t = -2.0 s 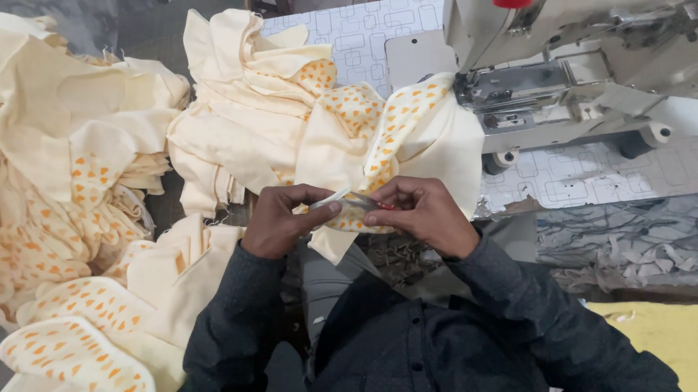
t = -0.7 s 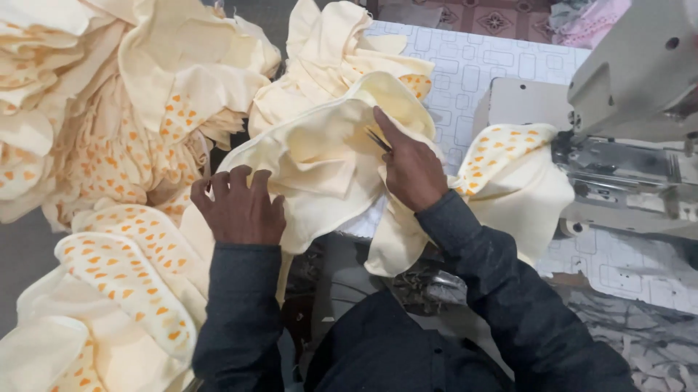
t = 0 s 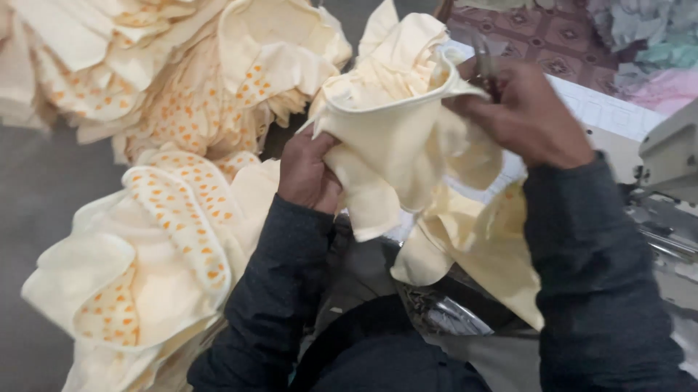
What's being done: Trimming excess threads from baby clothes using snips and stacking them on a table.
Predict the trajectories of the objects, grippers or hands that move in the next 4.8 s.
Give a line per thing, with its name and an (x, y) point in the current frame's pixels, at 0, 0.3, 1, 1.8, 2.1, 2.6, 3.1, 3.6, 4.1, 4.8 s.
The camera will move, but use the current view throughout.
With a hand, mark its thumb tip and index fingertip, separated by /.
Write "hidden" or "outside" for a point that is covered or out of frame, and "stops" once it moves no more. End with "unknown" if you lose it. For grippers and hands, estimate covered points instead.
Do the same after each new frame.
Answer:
red-handled thread snips: (482, 63) hidden hidden (589, 352) (614, 347) (669, 328) (616, 301) (628, 284) (596, 298) (625, 299)
cream baby garment with orange hearts: (393, 142) (192, 82) (190, 244) (372, 197) stops
cream baby garment with orange hearts: (491, 245) (491, 245) (491, 245) (491, 245) (555, 229) (601, 249) (572, 245) (552, 274) (525, 256) (550, 231)
right hand: (440, 106)/(439, 96) (301, 66)/(287, 37) (302, 275)/(241, 276) (568, 332)/(547, 334) (581, 321)/(566, 312) (647, 297)/(631, 284) (591, 281)/(596, 273) (589, 268)/(591, 263) (560, 285)/(571, 274) (582, 286)/(579, 263)

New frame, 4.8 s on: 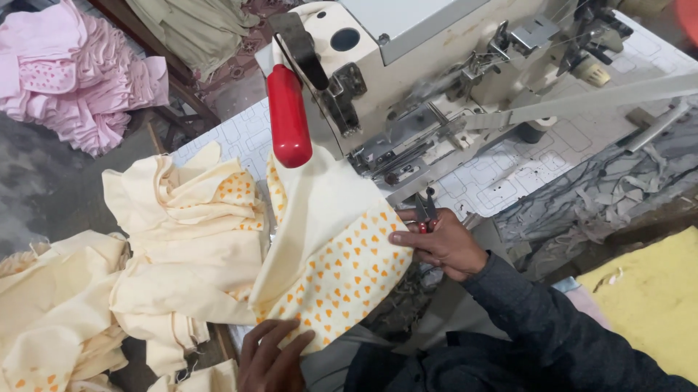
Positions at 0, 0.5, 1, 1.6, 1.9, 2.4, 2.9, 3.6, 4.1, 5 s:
red-handled thread snips: (426, 212) (423, 207) (397, 227) (422, 196) (415, 198) (445, 216) (423, 273) (403, 239) (395, 250) (430, 204)
cream baby garment with orange hearts: (327, 245) (312, 225) (319, 225) (331, 210) (326, 203) (325, 205) (336, 234) (345, 255) (341, 249) (360, 241)
left hand: (283, 344)/(309, 333) (267, 299)/(295, 293) (305, 312)/(330, 302) (389, 259)/(400, 247) (384, 236)/(387, 225) (363, 282)/(331, 285) (315, 312)/(311, 305) (421, 349)/(403, 337) (365, 214)/(374, 193) (338, 186)/(340, 171)
right hand: (396, 240)/(387, 217) (391, 226)/(388, 213) (370, 228)/(380, 234) (385, 210)/(404, 208) (376, 205)/(400, 205) (418, 210)/(424, 207) (402, 282)/(392, 261) (381, 249)/(392, 246) (365, 266)/(370, 273) (399, 224)/(398, 214)

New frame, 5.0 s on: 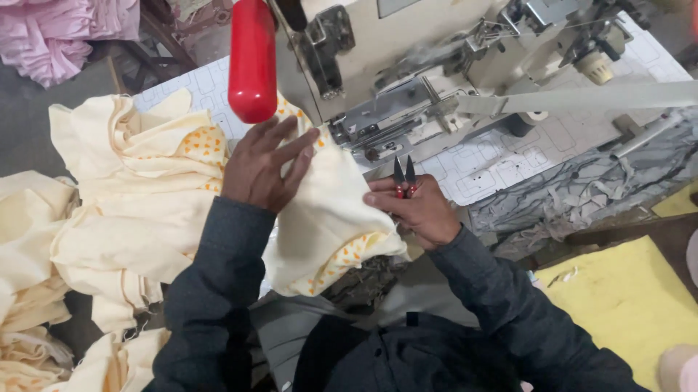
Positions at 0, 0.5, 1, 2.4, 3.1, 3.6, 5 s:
red-handled thread snips: (405, 182) (422, 228) (445, 229) (411, 168) (395, 178) (370, 224) (376, 189)
cream baby garment with orange hearts: (327, 212) (316, 197) (320, 211) (311, 190) (288, 152) (280, 169) (308, 184)
left hand: (310, 150)/(313, 135) (278, 185)/(265, 173) (292, 250)/(294, 214) (314, 216)/(349, 211) (231, 186)/(187, 168) (343, 196)/(359, 170) (301, 170)/(316, 152)
right hand: (369, 199)/(370, 188) (386, 214)/(395, 213) (400, 250)/(420, 253) (371, 180)/(373, 187) (355, 181)/(360, 183) (333, 230)/(354, 251) (335, 194)/(339, 196)

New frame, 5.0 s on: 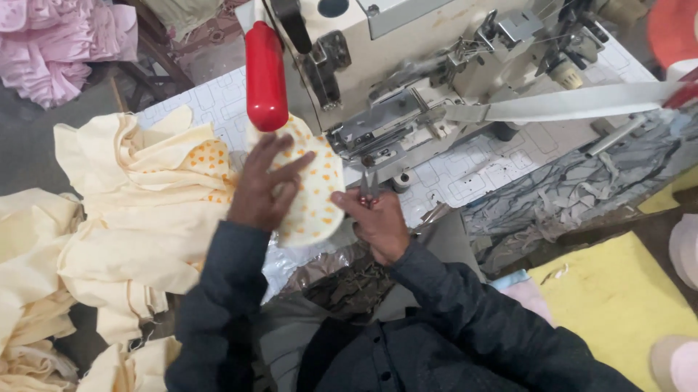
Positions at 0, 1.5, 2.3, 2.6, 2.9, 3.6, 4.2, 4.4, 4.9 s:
red-handled thread snips: (369, 189) (356, 274) (366, 237) (388, 202) (400, 193) (387, 186) (374, 194) (381, 189) (360, 238)
cream baby garment with orange hearts: (305, 185) (253, 126) stops
cream baby garment with orange hearts: (142, 218) (165, 199) (295, 265) (320, 212) (332, 210) (324, 197) (295, 201) (267, 211) (277, 200)
left hand: (298, 175)/(311, 157) (128, 180)/(135, 177) (256, 193)/(261, 199) (309, 133)/(297, 130) (318, 161)/(313, 152) (319, 136)/(314, 124) (259, 249)/(245, 219) (185, 244)/(158, 198) (319, 166)/(329, 143)
right hand: (330, 195)/(334, 197) (339, 286)/(335, 296) (332, 261)/(340, 264) (367, 215)/(374, 224) (379, 199)/(380, 209) (368, 194)/(368, 204) (349, 197)/(355, 211) (352, 194)/(359, 206) (338, 210)/(340, 228)

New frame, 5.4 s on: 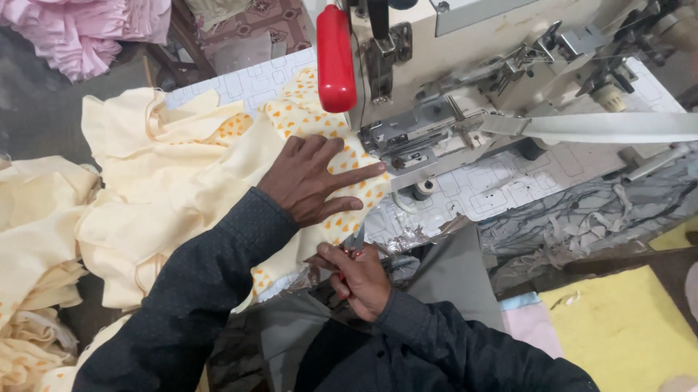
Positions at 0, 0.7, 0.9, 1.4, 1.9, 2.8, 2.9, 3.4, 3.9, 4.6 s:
red-handled thread snips: (347, 257) (411, 210) (422, 202) (429, 196) (369, 306) (297, 267) (297, 265) (361, 250) (378, 278) (345, 286)
cream baby garment with orange hearts: (297, 100) (297, 100) (293, 114) (255, 231) (257, 253) (240, 256) (244, 254) (234, 255) (268, 246) (269, 241)
cream baby garment with orange hearts: (300, 201) (334, 211) (335, 205) (338, 206) (342, 192) stops
left hand: (362, 208)/(381, 167) (347, 200)/(348, 158) (267, 137)/(300, 92) (252, 254)/(241, 189) (271, 282)/(267, 267) (283, 284)/(273, 288) (286, 286)/(276, 286) (289, 292)/(284, 283) (336, 288)/(332, 275) (333, 290)/(331, 277)
right hand: (321, 247)/(325, 258) (385, 207)/(385, 202) (388, 203)/(393, 194) (389, 200)/(401, 188) (348, 281)/(337, 263) (299, 257)/(296, 263) (297, 256)/(296, 263) (341, 250)/(334, 224) (382, 292)/(378, 269) (345, 292)/(343, 277)

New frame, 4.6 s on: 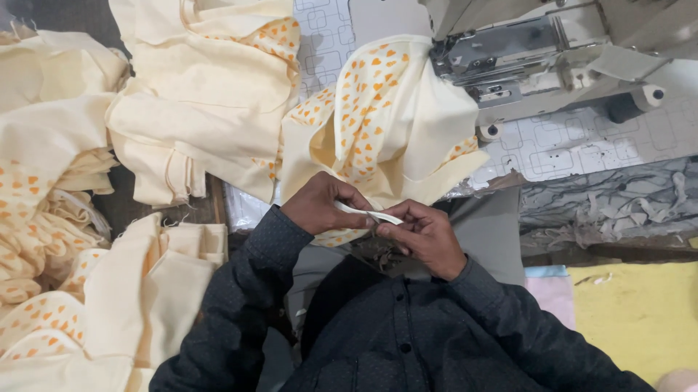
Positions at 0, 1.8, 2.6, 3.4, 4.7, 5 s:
red-handled thread snips: (382, 224) outside (472, 258) hidden (480, 173) (488, 169)
cream baby garment with orange hearts: (314, 163) outside (168, 245) stops
cream baby garment with orange hearts: (404, 120) (404, 120) (392, 125) (406, 158) (366, 162) (357, 145)
right hand: (382, 231)/(381, 215) outside (439, 252)/(427, 268) (436, 295)/(425, 292) (437, 182)/(440, 170) (445, 178)/(445, 160)

